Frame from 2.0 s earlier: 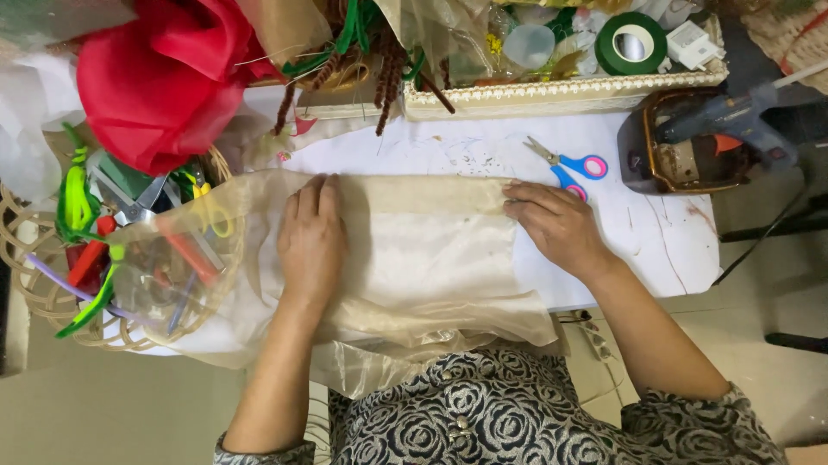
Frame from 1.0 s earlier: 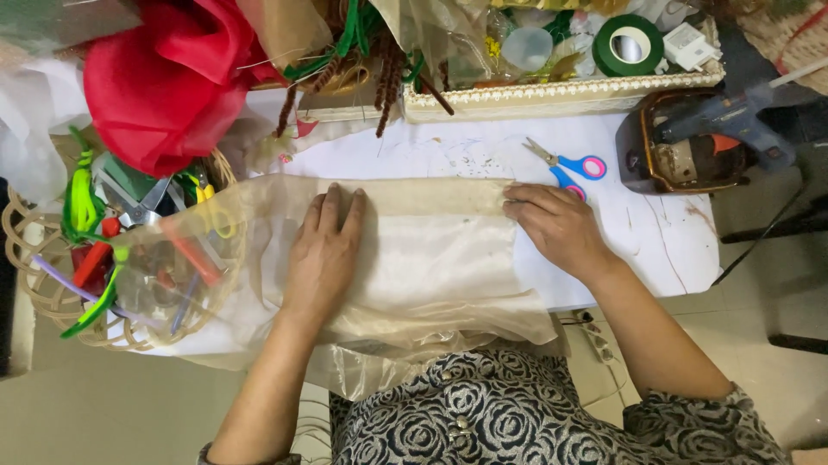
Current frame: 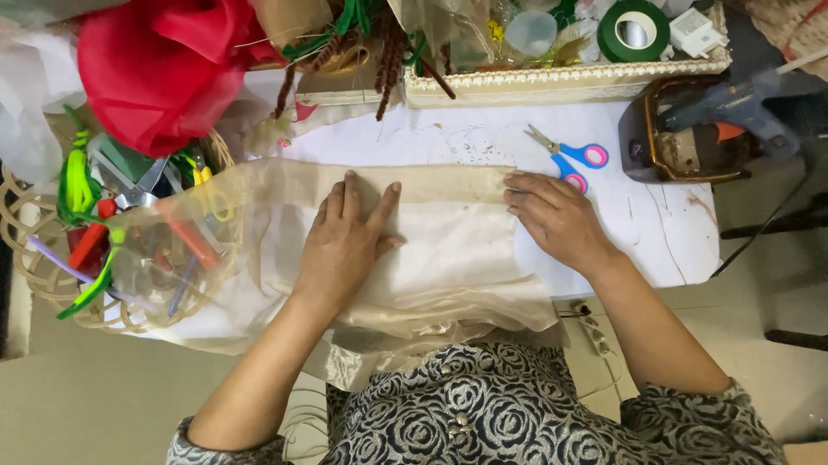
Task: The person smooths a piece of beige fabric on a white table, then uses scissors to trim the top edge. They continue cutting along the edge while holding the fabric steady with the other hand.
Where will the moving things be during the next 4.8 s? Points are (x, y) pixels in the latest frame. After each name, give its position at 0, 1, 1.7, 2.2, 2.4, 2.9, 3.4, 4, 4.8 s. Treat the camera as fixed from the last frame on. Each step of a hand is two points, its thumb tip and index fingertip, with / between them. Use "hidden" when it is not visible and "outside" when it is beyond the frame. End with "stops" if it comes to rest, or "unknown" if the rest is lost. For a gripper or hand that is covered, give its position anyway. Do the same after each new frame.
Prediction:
sheer beige fabric: (378, 261) (364, 257) (353, 255) (355, 255) stops
left hand: (397, 246)/(395, 187) (434, 245)/(418, 190) (460, 261)/(458, 193) (460, 260)/(465, 194) (461, 261)/(465, 193) (474, 252)/(449, 192) (487, 256)/(460, 190) (486, 264)/(484, 200) (478, 263)/(484, 200)
right hand: (509, 207)/(506, 200) (510, 206)/(505, 200) (509, 204)/(505, 198) (509, 205)/(504, 199) (511, 205)/(506, 199) (509, 206)/(506, 199) (510, 204)/(506, 199) (535, 197)/(527, 183) (586, 185)/(586, 148)

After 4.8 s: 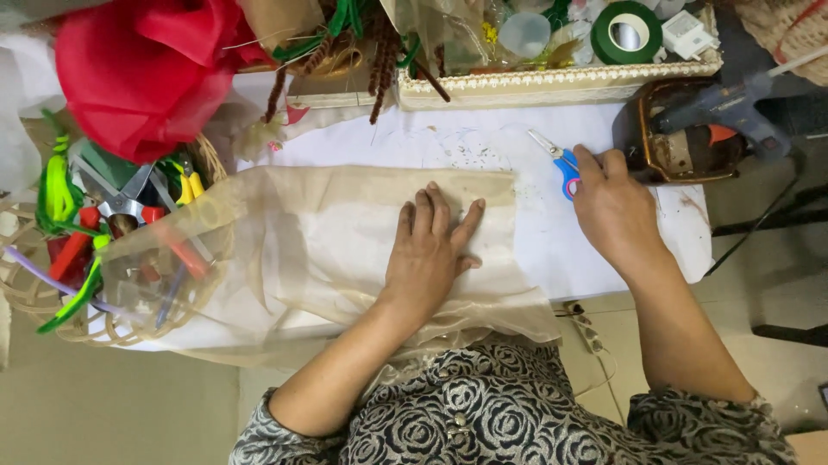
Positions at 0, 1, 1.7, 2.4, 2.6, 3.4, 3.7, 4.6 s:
blue and pink scissors: (565, 161) (568, 165) (568, 165) (565, 173) (559, 177) (554, 187) (545, 183) (536, 185)
right hand: (582, 187)/(582, 150) (517, 216)/(496, 197) (536, 210)/(517, 191) (593, 192)/(583, 164) (589, 190)/(577, 162) (569, 212)/(570, 174) (561, 208)/(560, 168) (554, 206)/(546, 168)

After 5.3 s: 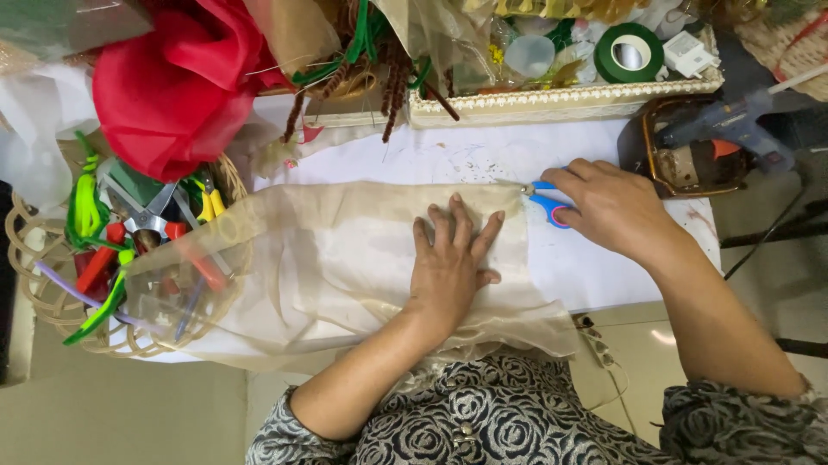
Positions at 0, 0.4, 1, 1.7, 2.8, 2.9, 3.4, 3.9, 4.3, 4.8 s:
blue and pink scissors: (538, 195) (535, 192) (529, 191) (526, 191) (518, 191) (519, 192) (510, 189) (498, 188) stops
right hand: (558, 214)/(547, 181) (556, 213)/(545, 182) (549, 211)/(538, 178) (546, 210)/(536, 179) (538, 207)/(526, 182) (540, 206)/(529, 184) (529, 208)/(520, 180) (517, 209)/(511, 181) (513, 208)/(505, 181) (513, 203)/(503, 179)

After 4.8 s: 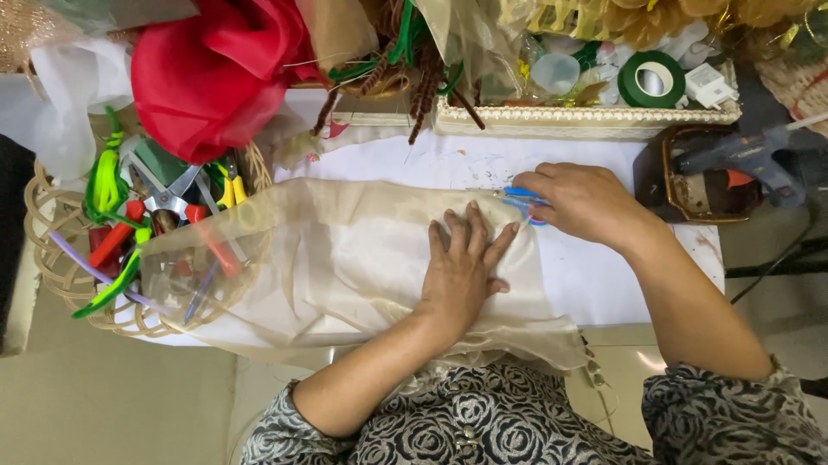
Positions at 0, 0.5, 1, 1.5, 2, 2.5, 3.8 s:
blue and pink scissors: (511, 198) (508, 198) (505, 195) (493, 194) (489, 194) (485, 193) (481, 190)
right hand: (531, 214)/(522, 190) (527, 216)/(519, 190) (524, 213)/(509, 187) (512, 214)/(501, 186) (510, 214)/(497, 187) (507, 211)/(492, 186) (503, 204)/(487, 180)

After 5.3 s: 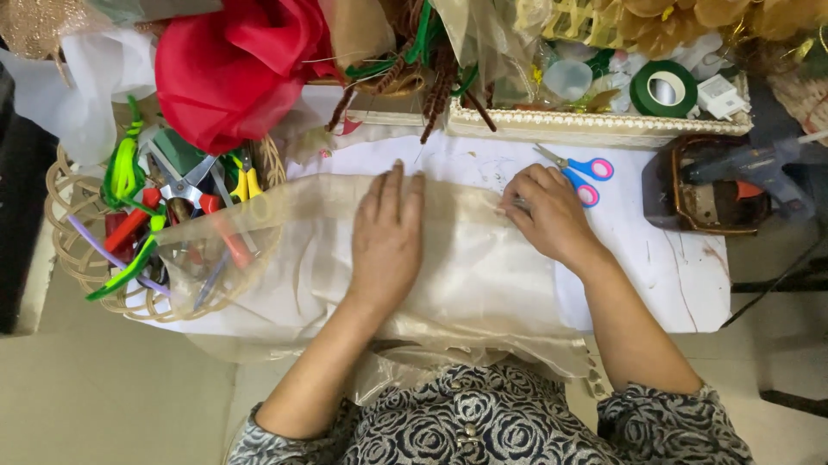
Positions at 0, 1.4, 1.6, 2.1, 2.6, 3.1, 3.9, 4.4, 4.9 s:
sheer beige fabric: (414, 273) (446, 276) stops
left hand: (417, 209)/(421, 175) (369, 192)/(370, 187) (366, 193)/(366, 188) (465, 249)/(468, 215) (464, 262)/(472, 219) (471, 267)/(473, 221) (471, 267)/(473, 220) (470, 265)/(473, 218) (530, 246)/(534, 225)
right hand: (507, 211)/(509, 204) (584, 220)/(587, 203) (584, 220)/(586, 199) (589, 221)/(585, 198) (594, 216)/(596, 206) (561, 239)/(567, 234) (564, 245)/(548, 235) (605, 199)/(599, 180) (590, 190)/(585, 159)

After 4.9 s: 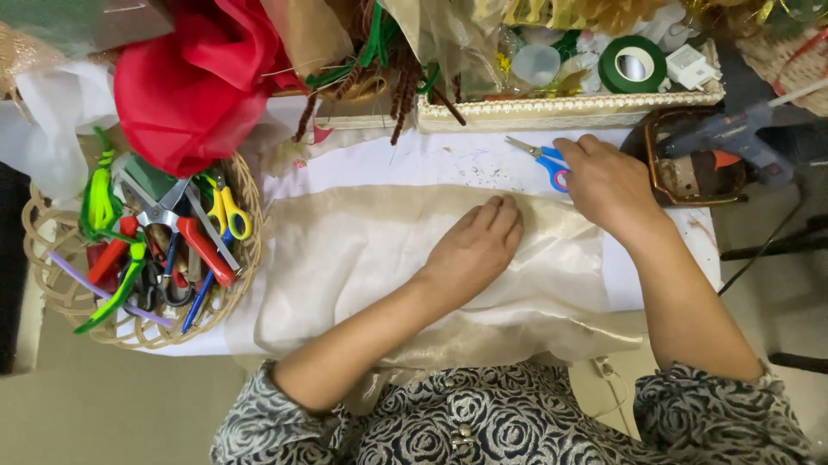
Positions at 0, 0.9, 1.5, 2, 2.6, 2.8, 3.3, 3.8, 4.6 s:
blue and pink scissors: (547, 158) (582, 161) (570, 205) (559, 210) (524, 197) (518, 195) (510, 191) stops
left hand: (511, 239)/(513, 218) (518, 210)/(515, 210) (504, 183)/(508, 187) (476, 162)/(480, 178) (462, 260)/(457, 214) (465, 271)/(454, 217) (484, 272)/(471, 218) (485, 270)/(471, 217) (484, 272)/(478, 217)
right hand: (568, 177)/(560, 146) (592, 180)/(594, 147) (571, 222)/(572, 185) (570, 236)/(569, 198) (546, 222)/(537, 182) (541, 220)/(532, 180) (532, 214)/(523, 177) (532, 210)/(516, 179) (530, 206)/(513, 181)

